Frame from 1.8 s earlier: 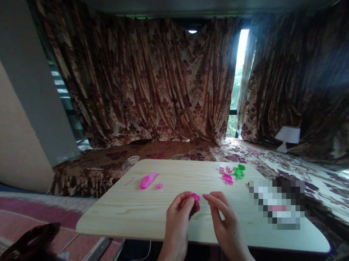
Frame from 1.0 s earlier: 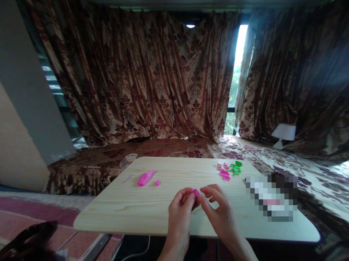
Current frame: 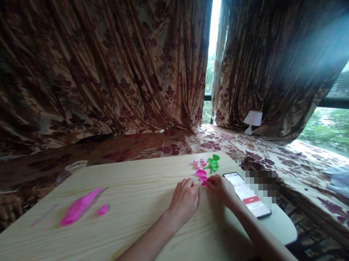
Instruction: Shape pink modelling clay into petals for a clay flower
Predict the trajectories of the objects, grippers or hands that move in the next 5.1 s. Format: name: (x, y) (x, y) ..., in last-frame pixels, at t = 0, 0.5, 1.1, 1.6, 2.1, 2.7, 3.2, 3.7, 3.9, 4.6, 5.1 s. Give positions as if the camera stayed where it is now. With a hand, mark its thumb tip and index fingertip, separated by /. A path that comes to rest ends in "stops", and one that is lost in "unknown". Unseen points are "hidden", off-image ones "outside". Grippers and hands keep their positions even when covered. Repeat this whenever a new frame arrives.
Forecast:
left hand: (198, 192)/(202, 194) (204, 190)/(206, 189) (204, 191)/(206, 191) (203, 183)/(203, 186) stops
right hand: (208, 182)/(208, 184) (209, 181)/(206, 183) (212, 189)/(207, 191) (213, 186)/(207, 185) (207, 182)/(208, 185) (207, 184)/(204, 185) (210, 182)/(210, 185) (209, 182)/(210, 187) (210, 181)/(210, 187) (209, 183)/(205, 184) (213, 183)/(210, 184)

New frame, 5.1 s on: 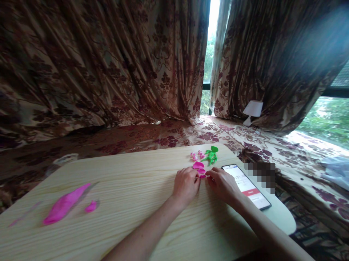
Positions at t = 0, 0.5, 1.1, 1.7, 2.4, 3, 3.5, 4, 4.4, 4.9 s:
small pink clay lump: hidden (71, 225) (115, 251) outside outside outside (62, 231) (64, 230) (58, 237) (58, 237)
pink clay petal: hidden hidden hidden hidden hidden (142, 245) (158, 225) (145, 229) (134, 244) (134, 243)
left hand: (199, 177)/(199, 179) (89, 215)/(94, 211) (117, 246)/(125, 247) (125, 252)/(125, 257) (124, 251)/(126, 256) (121, 258)/outside (91, 219)/(93, 221) (72, 227)/(74, 230) (137, 226)/(149, 227) (133, 244)/(139, 256)
right hand: (210, 176)/(207, 177) (179, 229)/(173, 224) (124, 255)/(117, 237) (127, 256)/outside (125, 259)/(113, 260) (132, 251)/(132, 249) (148, 231)/(148, 220) (144, 234)/(143, 219) (137, 241)/(136, 235) (137, 245)/(135, 241)

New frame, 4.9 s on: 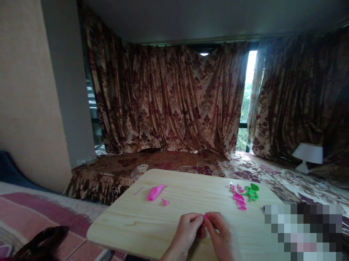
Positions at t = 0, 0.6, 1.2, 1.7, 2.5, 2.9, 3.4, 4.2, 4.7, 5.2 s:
pink clay petal: (204, 217) (202, 214) hidden hidden hidden hidden hidden hidden hidden (214, 221)
left hand: (206, 215)/(207, 227) (203, 216)/(208, 216) (200, 208)/(208, 207) (191, 199)/(206, 199) (189, 199)/(205, 198) (187, 197)/(204, 195) (186, 197)/(203, 194) (201, 207)/(214, 207) (209, 226)/(213, 212) (212, 222)/(215, 216)
right hand: (206, 219)/(204, 219) (207, 218)/(201, 213) (210, 218)/(204, 204) (198, 224)/(193, 204) (199, 221)/(198, 199) (198, 227)/(197, 202) (197, 234)/(195, 208) (211, 219)/(207, 200) (213, 231)/(209, 207) (219, 223)/(215, 220)

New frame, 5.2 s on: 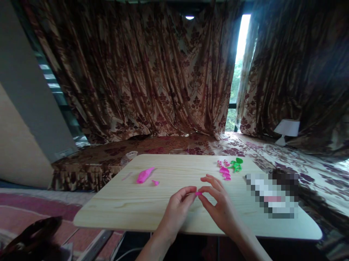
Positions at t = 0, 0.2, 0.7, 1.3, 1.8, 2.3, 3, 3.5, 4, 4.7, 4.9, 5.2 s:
pink clay petal: (198, 194) (197, 193) (196, 193) (197, 188) (196, 189) (194, 187) (196, 187) (192, 188) (196, 184) (192, 188) stops
right hand: (202, 195)/(198, 193) (202, 195)/(198, 195) (201, 194)/(198, 196) (201, 190)/(197, 190) (203, 187)/(196, 190) (200, 186)/(197, 187) (198, 189)/(196, 195) (199, 191)/(195, 187) (198, 186)/(196, 187) (196, 190)/(191, 189) stops

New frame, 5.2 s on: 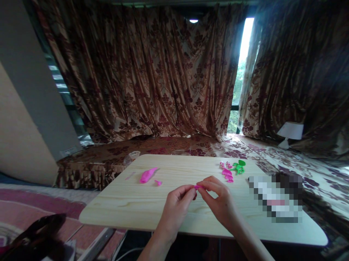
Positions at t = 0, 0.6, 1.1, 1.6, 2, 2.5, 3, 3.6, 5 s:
pink clay petal: (197, 187) (194, 190) (196, 189) (194, 187) (192, 186) (192, 189) (194, 194) (197, 195) (196, 185)
left hand: (197, 189)/(200, 192) (197, 191)/(201, 194) (196, 193)/(200, 194) (193, 189)/(196, 191) (192, 189)/(194, 191) (195, 192)/(195, 190) (195, 193)/(196, 198) (195, 194)/(197, 199) (189, 191)/(195, 190)
right hand: (200, 189)/(196, 188) (201, 190)/(198, 193) (203, 189)/(198, 191) (204, 193)/(199, 196) (202, 193)/(195, 193) (197, 190)/(194, 191) (198, 193)/(195, 194) (200, 191)/(191, 195) (200, 184)/(198, 188)

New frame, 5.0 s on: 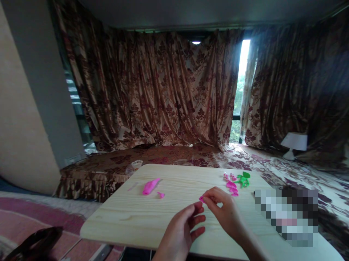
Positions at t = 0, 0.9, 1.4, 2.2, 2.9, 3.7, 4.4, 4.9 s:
pink clay petal: (201, 198) (178, 204) (183, 207) (186, 205) (187, 204) (188, 202) (190, 200) (194, 198)
left hand: (194, 205)/(200, 203) (177, 205)/(178, 205) (183, 208)/(181, 207) (186, 208)/(185, 207) (188, 205)/(184, 203) (189, 202)/(191, 203) (188, 207)/(193, 203) (190, 208)/(195, 200)
right hand: (205, 197)/(203, 201) (209, 219)/(197, 216) (201, 214)/(195, 210) (197, 217)/(186, 203) (198, 205)/(191, 198) (193, 200)/(189, 205) (196, 200)/(192, 203) (199, 199)/(195, 200)

